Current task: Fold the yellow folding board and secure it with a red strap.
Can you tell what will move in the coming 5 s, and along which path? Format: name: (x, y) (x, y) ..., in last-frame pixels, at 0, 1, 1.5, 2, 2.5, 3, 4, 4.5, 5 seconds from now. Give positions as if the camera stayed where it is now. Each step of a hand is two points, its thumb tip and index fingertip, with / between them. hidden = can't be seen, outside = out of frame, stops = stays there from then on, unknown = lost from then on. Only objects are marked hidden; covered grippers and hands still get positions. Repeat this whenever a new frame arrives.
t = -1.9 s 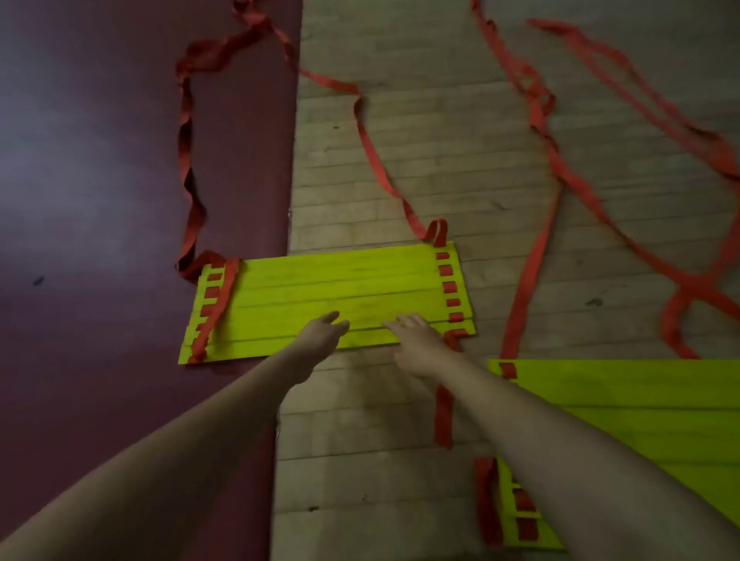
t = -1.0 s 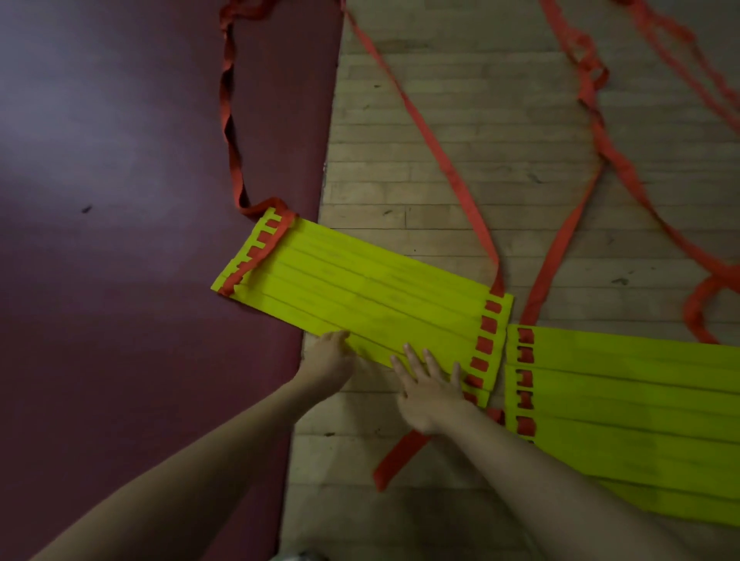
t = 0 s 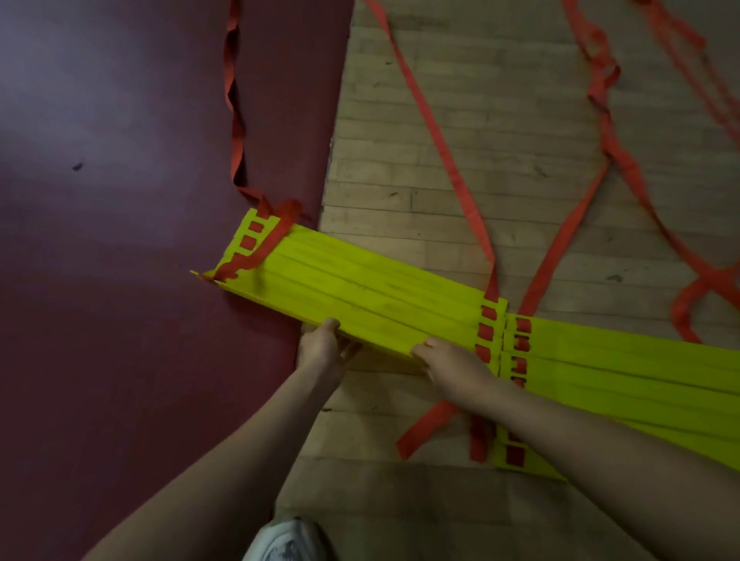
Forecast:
yellow slatted folding board with red straps: (361, 291) (364, 318) (357, 331) (360, 332) (348, 334) (344, 335) (333, 332) (328, 320) (330, 317)
left hand: (342, 324)/(343, 320) (343, 325)/(344, 319) (345, 289)/(328, 308) (347, 322)/(347, 320) (334, 342)/(339, 331) (350, 318)/(357, 323) (341, 299)/(351, 318) (331, 297)/(332, 301) (329, 296)/(324, 289)
right hand: (425, 364)/(411, 350) (430, 366)/(430, 348) (413, 364)/(417, 360) (412, 381)/(405, 366) (393, 371)/(398, 351) (390, 376)/(388, 376) (392, 359)/(388, 356) (410, 331)/(410, 323) (440, 336)/(443, 343)

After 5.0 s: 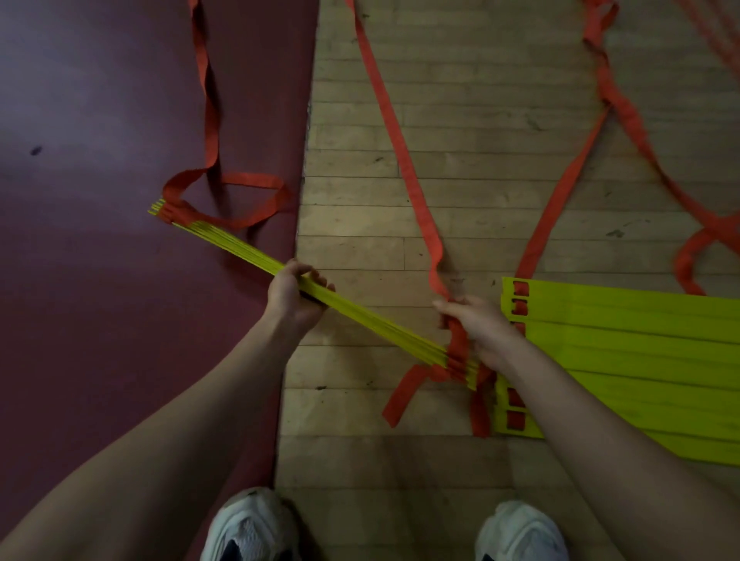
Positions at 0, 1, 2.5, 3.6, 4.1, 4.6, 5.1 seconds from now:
yellow slatted folding board with red straps: (318, 293) (342, 315) (367, 316) (312, 361) (325, 345) (294, 368) (306, 357)
left hand: (315, 271)/(309, 264) (329, 251)/(347, 278) (415, 209)/(409, 220) (397, 296)/(393, 293) (394, 297)/(386, 289) (405, 328)/(388, 333) (403, 283)/(381, 309)
right hand: (434, 304)/(438, 311) (395, 263)/(395, 260) (436, 172)/(430, 169) (403, 270)/(409, 270) (431, 217)/(440, 227) (471, 190)/(477, 196) (401, 291)/(393, 284)

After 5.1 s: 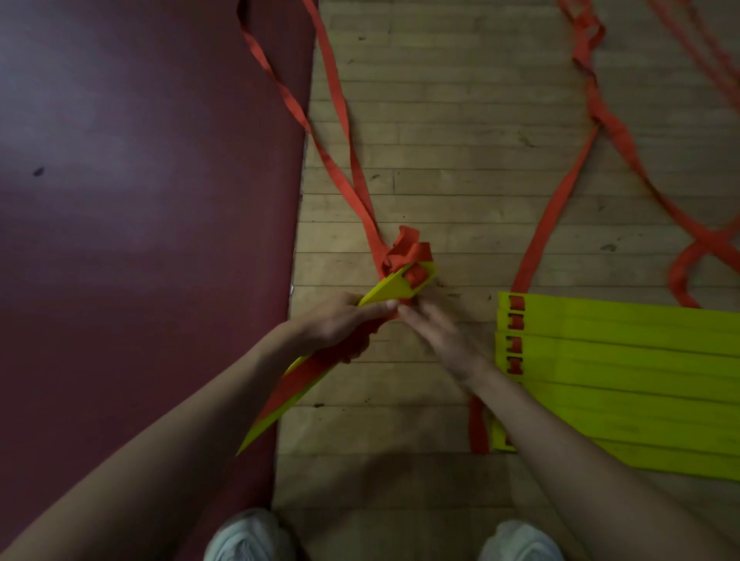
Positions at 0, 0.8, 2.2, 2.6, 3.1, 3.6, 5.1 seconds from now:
yellow slatted folding board with red straps: (303, 376) (309, 366) (316, 368) (315, 367) (314, 366) (313, 371) (304, 366)
left hand: (399, 301)/(378, 327) (390, 293)/(366, 327) (404, 315)/(413, 294) (401, 318)/(402, 315) (399, 314)/(399, 295) (396, 321)/(398, 316) (398, 293)/(391, 296)
right hand: (398, 308)/(389, 301) (426, 267)/(436, 267) (387, 298)/(372, 300) (382, 315)/(366, 325) (420, 233)/(413, 232) (378, 285)/(384, 286) (436, 281)/(441, 288)

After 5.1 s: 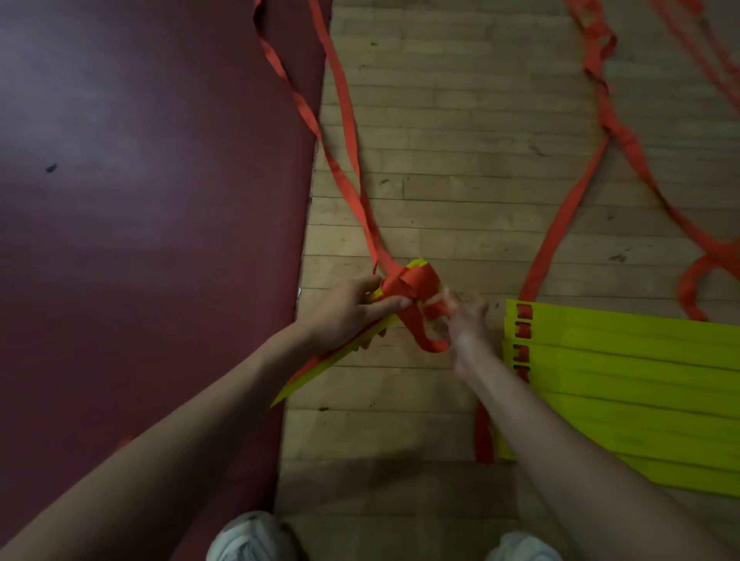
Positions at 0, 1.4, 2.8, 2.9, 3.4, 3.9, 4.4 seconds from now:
yellow slatted folding board with red straps: (312, 370) (232, 327) (284, 392) (281, 397) (281, 390) (281, 383) (292, 369)
left hand: (408, 300)/(400, 302) (388, 354)/(378, 324) (383, 295)/(378, 308) (381, 289)/(377, 303) (373, 263)/(383, 291) (382, 278)/(379, 282) (396, 296)/(370, 275)
right hand: (444, 287)/(449, 295) (381, 329)/(380, 338) (403, 283)/(396, 286) (411, 288)/(412, 305) (387, 326)/(376, 320) (451, 308)/(464, 302) (380, 323)/(368, 310)

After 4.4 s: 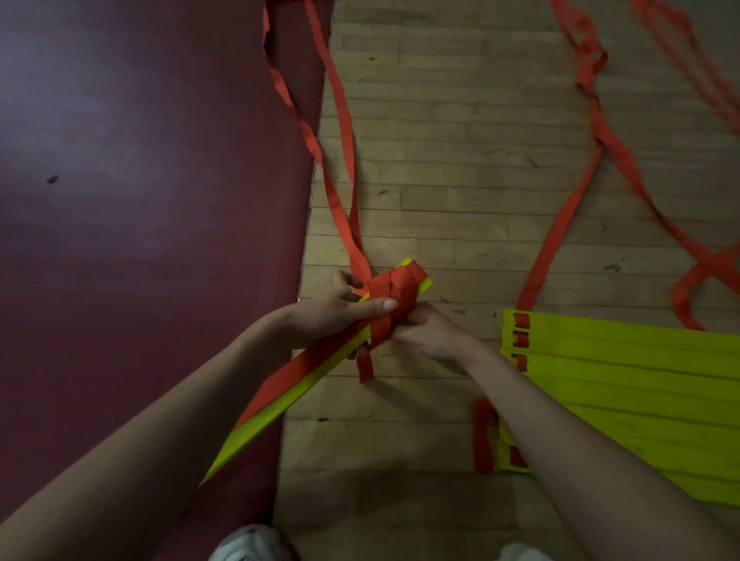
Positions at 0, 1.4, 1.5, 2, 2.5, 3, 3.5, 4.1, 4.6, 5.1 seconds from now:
yellow slatted folding board with red straps: (291, 379) (284, 384) (284, 385) (287, 384) (287, 384) (289, 386) (288, 385) (290, 402) (285, 406) (292, 403)
left hand: (395, 307)/(369, 286) (385, 295)/(388, 300) (384, 296)/(388, 304) (388, 299)/(391, 309) (379, 318)/(382, 302) (375, 317)/(382, 300) (366, 326)/(376, 301) (376, 327)/(373, 301) (380, 303)/(382, 276) (391, 304)/(389, 282)
right hand: (379, 333)/(368, 320) (393, 301)/(386, 312) (393, 305)/(406, 329) (400, 319)/(387, 311) (409, 320)/(404, 330) (399, 296)/(393, 325) (400, 307)/(402, 323) (392, 330)/(391, 332) (419, 360)/(406, 354) (404, 319)/(396, 301)

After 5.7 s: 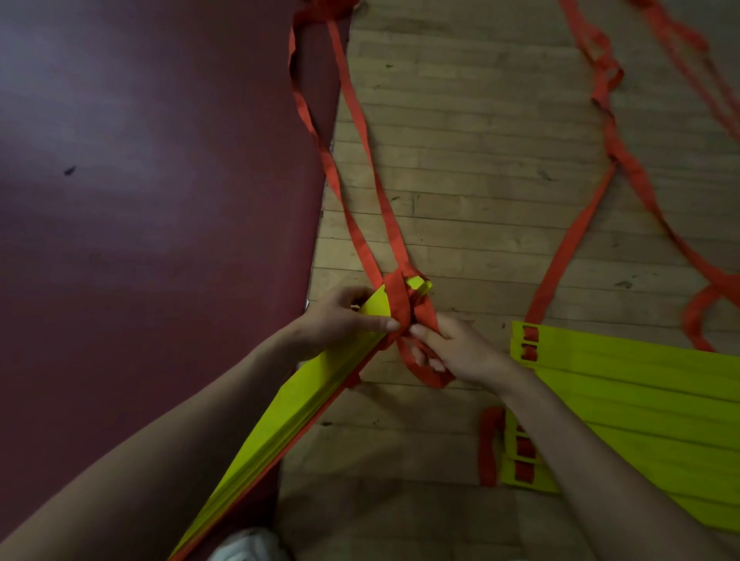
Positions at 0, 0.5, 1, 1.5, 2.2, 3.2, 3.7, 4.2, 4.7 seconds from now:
yellow slatted folding board with red straps: (298, 407) (295, 411) (299, 414) (391, 328) (320, 424) (310, 395) (311, 398) (411, 320) (322, 422)
left hand: (399, 327)/(393, 311) (395, 325)/(390, 296) (398, 335)/(393, 300) (407, 332)/(389, 314) (392, 321)/(397, 347) (394, 317)/(393, 330) (394, 331)/(388, 322) (407, 346)/(394, 325) (410, 340)/(415, 351)
right hand: (411, 325)/(412, 343) (409, 316)/(411, 351) (408, 316)/(420, 345) (395, 299)/(406, 335) (420, 312)/(422, 335) (412, 340)/(418, 353) (406, 337)/(419, 356) (407, 307)/(428, 349) (419, 324)/(446, 371)

